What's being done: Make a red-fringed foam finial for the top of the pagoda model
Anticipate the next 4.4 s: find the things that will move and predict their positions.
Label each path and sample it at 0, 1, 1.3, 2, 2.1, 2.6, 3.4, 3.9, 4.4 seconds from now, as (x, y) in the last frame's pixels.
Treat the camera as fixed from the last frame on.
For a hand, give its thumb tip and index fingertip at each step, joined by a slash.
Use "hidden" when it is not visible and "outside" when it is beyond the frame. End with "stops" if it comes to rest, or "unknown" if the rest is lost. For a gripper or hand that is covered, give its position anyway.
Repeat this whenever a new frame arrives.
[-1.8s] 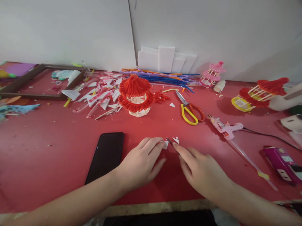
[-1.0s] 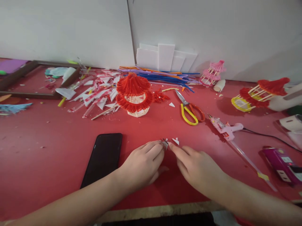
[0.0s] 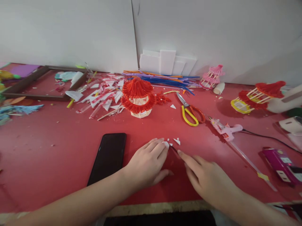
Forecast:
green and black utility knife: (185, 160) (183, 159) (181, 159) (191, 162) (191, 163) (186, 159) (185, 162) (199, 156) (198, 154)
left hand: (170, 172)/(169, 148) (170, 170)/(168, 152) (168, 171)/(167, 153) (168, 171)/(169, 150) (168, 170)/(169, 149) (164, 153)/(169, 149) (165, 151)/(167, 152) (166, 150)/(167, 151) (169, 140)/(173, 138)
right hand: (191, 166)/(179, 153) (184, 162)/(172, 148) (185, 162)/(172, 148) (191, 164)/(180, 151) (190, 161)/(179, 148) (186, 162)/(174, 150) (186, 166)/(175, 153) (195, 154)/(184, 143) (191, 152)/(180, 145)

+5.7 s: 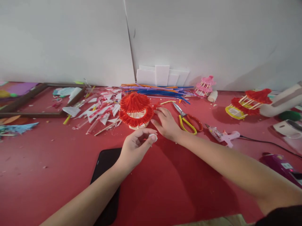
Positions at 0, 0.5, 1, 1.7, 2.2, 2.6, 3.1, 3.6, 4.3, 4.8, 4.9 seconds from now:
white foam disc: (153, 138) (151, 137) (150, 135) (153, 141) (153, 137) (163, 146) (173, 138) (172, 139) (172, 138) (169, 136) (171, 132)
tiny white foam trimmings: (178, 154) (178, 154) (178, 154) hidden hidden hidden (149, 138) (137, 137) (118, 134) stops
left hand: (156, 136)/(155, 134) (154, 134)/(153, 133) (153, 132)/(151, 131) (155, 138)/(154, 139) (156, 136)/(152, 134) (166, 146)/(161, 139) (167, 173)/(165, 144) (149, 163)/(141, 137) (117, 122)/(116, 113) (141, 113)/(124, 91) (143, 113)/(129, 94)
right hand: (153, 120)/(154, 111) (168, 150)/(169, 131) (169, 115)/(161, 111) (153, 136)/(155, 123) (154, 136)/(147, 133) (165, 147)/(165, 144) (175, 135)/(174, 134) (174, 136)/(173, 136) (174, 135)/(173, 135) (169, 140)/(169, 131) (171, 138)/(171, 128)

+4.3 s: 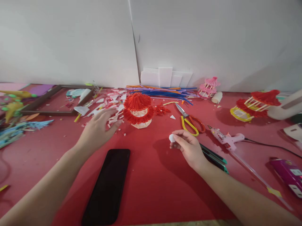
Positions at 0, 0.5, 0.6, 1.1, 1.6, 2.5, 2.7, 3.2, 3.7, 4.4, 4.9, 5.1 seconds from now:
white foam disc: (172, 138) (170, 136) (171, 132) (167, 109) (161, 116) (163, 118) (163, 118) (161, 117) (161, 118) (168, 106) (165, 111) (165, 111)
red-fringed pagoda model with white base: (139, 110) (139, 110) (141, 111) (159, 124) (159, 133) stops
left hand: (121, 121)/(120, 112) (144, 112)/(128, 92) (145, 113)/(133, 95) (156, 139)/(144, 108) (159, 114)/(158, 113) (150, 120)/(166, 121) (145, 120)/(166, 121) (145, 117)/(160, 118) (148, 114)/(165, 119) (157, 103)/(157, 99) (166, 115)/(166, 111) (166, 114)/(167, 110)
right hand: (174, 135)/(174, 135) (170, 140)/(170, 131) (171, 137)/(172, 128) (168, 113)/(167, 103) (163, 119)/(158, 110) (176, 118)/(162, 119) (172, 119)/(160, 120) (166, 120)/(160, 119) (165, 120)/(159, 119) (171, 107)/(170, 105) (169, 113)/(167, 108) (168, 112)/(167, 108)

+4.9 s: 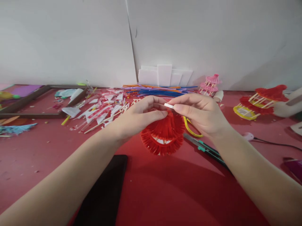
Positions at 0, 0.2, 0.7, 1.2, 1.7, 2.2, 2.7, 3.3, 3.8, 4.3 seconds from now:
white foam disc: (169, 106) (169, 106) (168, 104) (166, 107) (164, 112) (164, 114) (163, 114) (166, 116) (165, 114) (165, 113)
red-fringed pagoda model with white base: (162, 131) (162, 131) (162, 131) (162, 130) (139, 106) stops
left hand: (169, 112)/(168, 107) (170, 111)/(170, 106) (173, 112)/(169, 108) (165, 108)/(163, 102) (155, 102)/(156, 100) (164, 107)/(164, 108) (164, 99)/(167, 108) (170, 110)/(167, 104) (170, 116)/(168, 104) (169, 115)/(168, 105)
right hand: (174, 108)/(171, 103) (173, 108)/(171, 102) (173, 105)/(172, 101) (170, 110)/(166, 104) (169, 117)/(163, 113) (169, 118)/(162, 117) (185, 118)/(162, 120) (187, 116)/(167, 119) (187, 115)/(167, 119) (194, 101)/(177, 104)

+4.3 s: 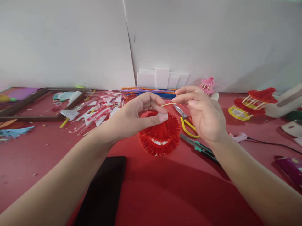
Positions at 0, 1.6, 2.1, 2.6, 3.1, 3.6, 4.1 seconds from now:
white foam disc: (163, 116) (165, 154) (162, 155) (166, 142) (161, 135) (160, 133) (162, 140)
small white foam triangle: hidden (173, 117) (173, 117) (173, 117) (170, 122) (170, 128) (169, 136)
left hand: (166, 118)/(165, 108) (149, 105)/(150, 99) (164, 159)/(164, 155) (170, 146)/(167, 142) (164, 135)/(161, 131) (162, 134)/(160, 130) (163, 140)/(164, 137)

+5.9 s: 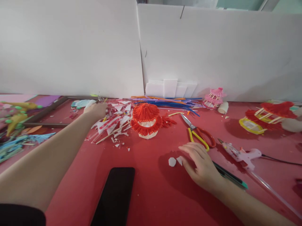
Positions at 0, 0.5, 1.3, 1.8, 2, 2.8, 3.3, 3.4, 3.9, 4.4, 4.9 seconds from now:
white foam disc: (172, 162) (173, 167) (179, 162) (179, 164) (177, 160) (175, 158) (167, 163) (164, 157) stops
green and black utility knife: (224, 172) (224, 172) (224, 172) (224, 172) (224, 172) (224, 172) (224, 172) (224, 172) (215, 168) (211, 182) (206, 181)
four-sided white foam offcut: hidden (106, 94) (180, 162) (183, 167) (182, 163) (182, 161) (184, 168) (181, 178) stops
right hand: (184, 157)/(180, 149) (172, 170)/(171, 160) (180, 166)/(177, 155) (180, 176)/(179, 157) (187, 165)/(183, 159) (182, 167)/(181, 155) (185, 164)/(181, 164) (183, 171)/(178, 169) (215, 168)/(209, 161) (212, 187)/(192, 175) (208, 188)/(186, 178)

